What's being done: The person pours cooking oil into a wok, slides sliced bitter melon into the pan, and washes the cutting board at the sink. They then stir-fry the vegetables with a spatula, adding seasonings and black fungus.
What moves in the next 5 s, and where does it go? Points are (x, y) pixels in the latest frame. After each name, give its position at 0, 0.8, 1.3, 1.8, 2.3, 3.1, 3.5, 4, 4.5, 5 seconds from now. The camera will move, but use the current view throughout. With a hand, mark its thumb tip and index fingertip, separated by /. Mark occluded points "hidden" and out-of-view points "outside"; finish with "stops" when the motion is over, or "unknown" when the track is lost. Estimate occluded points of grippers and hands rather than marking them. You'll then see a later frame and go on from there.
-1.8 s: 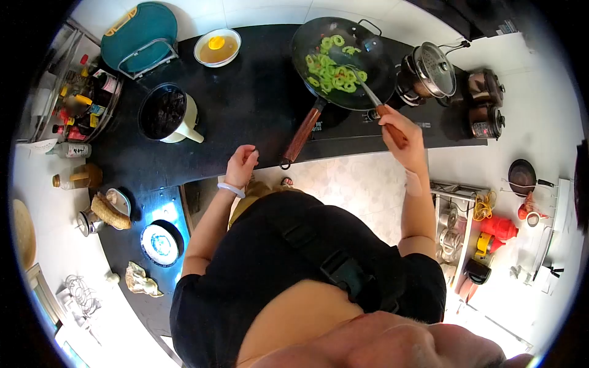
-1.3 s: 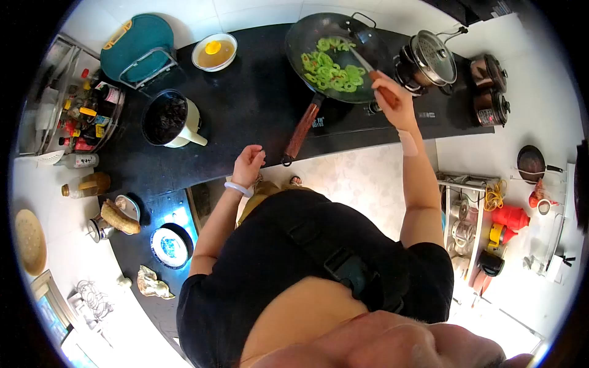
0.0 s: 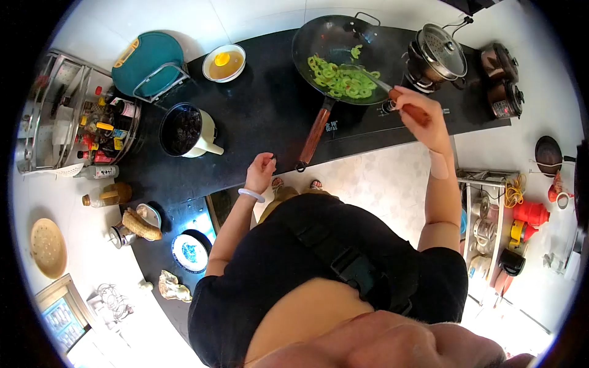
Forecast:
metal spatula with wooden handle: (387, 89) (389, 91) (379, 82) (368, 74) (360, 83) (363, 97) (365, 100) (377, 93) (378, 98) (380, 97)
left hand: (274, 161)/(272, 157) (276, 159)/(274, 154) (272, 160)/(270, 155) (273, 159)/(270, 153) (272, 157)/(267, 152) (210, 165)/(210, 163) (206, 167)/(207, 164) (212, 160)/(212, 158) (213, 110)/(210, 107) (223, 55)/(215, 51)
right hand: (404, 114)/(402, 104) (406, 119)/(405, 111) (393, 104)/(389, 97) (379, 94)/(378, 88) (380, 107)/(375, 101) (373, 133)/(367, 123) (370, 132)/(368, 120) (394, 122)/(391, 111) (397, 128)/(398, 121) (422, 142)/(415, 136)

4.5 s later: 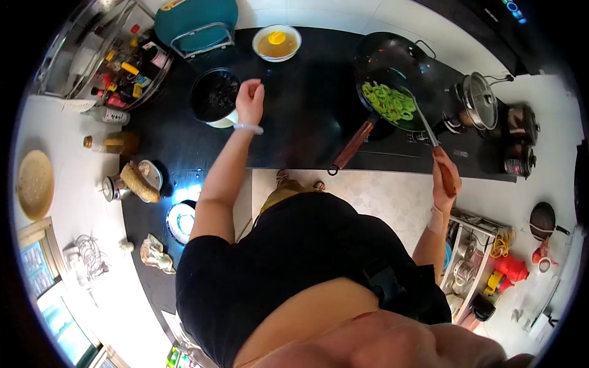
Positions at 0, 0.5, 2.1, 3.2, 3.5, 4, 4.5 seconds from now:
metal spatula with wooden handle: (429, 132) (424, 128) (417, 116) (376, 75) (381, 81) (392, 95) (427, 99)
glass lid with yellow knob: (276, 40) (279, 39) (331, 109) stops
white bowl of oil: (277, 46) (277, 46) (277, 46) (307, 47) (320, 49) (341, 51) (369, 51)
left hand: (261, 86)/(258, 83) (282, 34)/(274, 28) (283, 69)/(284, 71) (295, 59)/(297, 56) (306, 61)/(308, 58) (325, 60)/(327, 60) (354, 59)/(352, 58)
right hand: (436, 164)/(439, 158) (449, 181)/(444, 173) (443, 179)/(437, 168) (427, 118)/(419, 110) (428, 119)/(422, 113) (440, 132)/(427, 125) (469, 147)/(459, 139)

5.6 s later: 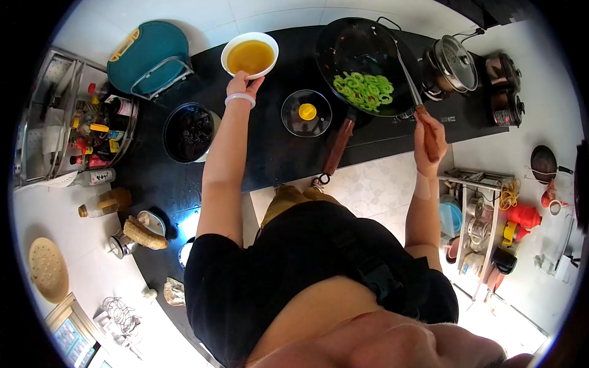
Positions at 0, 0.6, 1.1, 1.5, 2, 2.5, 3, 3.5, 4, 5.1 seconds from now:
metal spatula with wooden handle: (410, 85) (393, 119) (397, 130) (405, 121) (401, 125) (405, 113) (403, 117) (388, 113) stops
glass lid with yellow knob: (306, 112) (306, 112) (306, 112) (308, 112) (263, 68) (238, 66) stops
white bowl of oil: (250, 56) (240, 70) stops
left hand: (247, 73)/(246, 70) (242, 84)/(240, 81) (237, 85)/(240, 87) (309, 110)/(305, 103) (256, 70)/(252, 68) (232, 61)/(230, 63) (248, 64)/(237, 57) (193, 133)/(187, 128) (196, 140)/(197, 121) (183, 134)/(176, 126)
right hand: (420, 123)/(425, 116) (404, 155)/(403, 146) (413, 172)/(411, 163) (418, 159)/(418, 153) (416, 165)/(416, 159) (415, 160)/(415, 154) (407, 162)/(406, 149) (414, 147)/(410, 132) (234, 131)/(227, 124) (187, 122)/(186, 118)

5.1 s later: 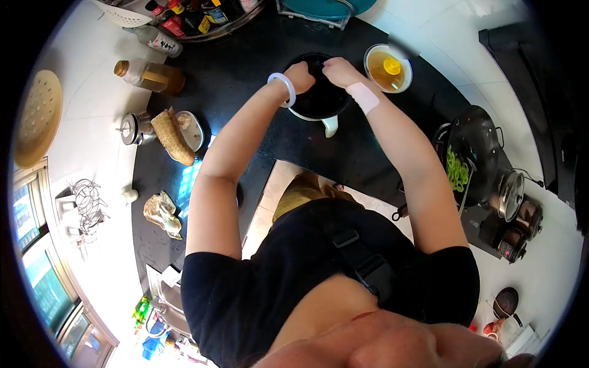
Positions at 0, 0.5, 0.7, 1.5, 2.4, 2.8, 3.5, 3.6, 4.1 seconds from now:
left hand: (312, 80)/(304, 65) (307, 65)/(307, 69) (303, 66)/(311, 68) (326, 72)/(329, 68) (330, 66)/(333, 69) (327, 70)/(329, 73) (458, 110)/(453, 103) (480, 135)/(477, 127) (416, 82)/(416, 77)
right hand: (324, 74)/(321, 67) (317, 70)/(311, 68) (310, 73)/(309, 70) (332, 72)/(322, 71) (329, 69)/(319, 64) (324, 71)/(316, 70) (445, 105)/(441, 95) (472, 127)/(471, 118) (491, 129)/(488, 123)

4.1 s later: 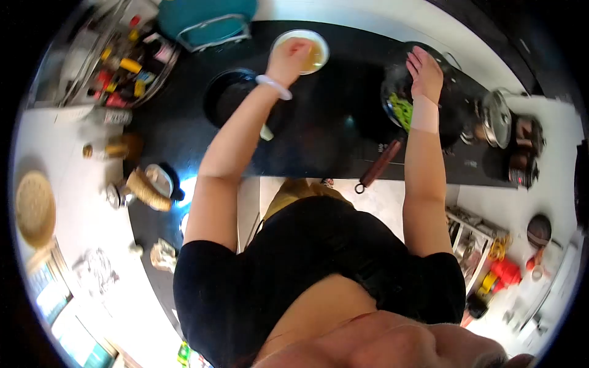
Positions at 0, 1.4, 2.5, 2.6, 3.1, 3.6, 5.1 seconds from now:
handful of black fungus: hidden (239, 108) (222, 111) (221, 112) hidden hidden (400, 70)
left hand: (307, 50)/(308, 46) (237, 117)/(234, 104) (218, 100)/(229, 98) (217, 100)/(225, 97) (234, 100)/(234, 92) (230, 95)/(224, 79) (229, 105)/(228, 99)
right hand: (418, 52)/(414, 48) (241, 116)/(231, 101) (213, 109)/(214, 103) (215, 106)/(215, 97) (242, 90)/(234, 94) (237, 92)/(227, 98) (404, 48)/(400, 53)

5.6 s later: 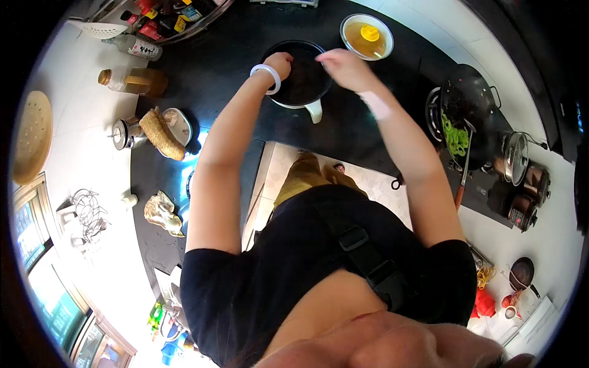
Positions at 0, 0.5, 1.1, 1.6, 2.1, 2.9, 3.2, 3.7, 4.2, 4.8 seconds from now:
handful of black fungus: hidden hidden (301, 81) (308, 65) (313, 64) (316, 63) (317, 62) (317, 68) (300, 72) hidden
left hand: (288, 63)/(291, 60) (287, 94)/(287, 91) (294, 75)/(301, 74) (283, 93)/(285, 83) (311, 95)/(309, 93) (284, 60)/(283, 53) (305, 88)/(304, 78) (303, 92)/(303, 91) (304, 81)/(305, 67) (266, 107)/(262, 105)
right hand: (329, 60)/(323, 57) (300, 78)/(301, 76) (299, 66)/(295, 66) (301, 53)/(298, 54) (307, 51)/(303, 52) (310, 50)/(307, 49) (313, 48)/(309, 47) (317, 55)/(316, 54) (299, 58)/(299, 59) (289, 51)/(291, 62)

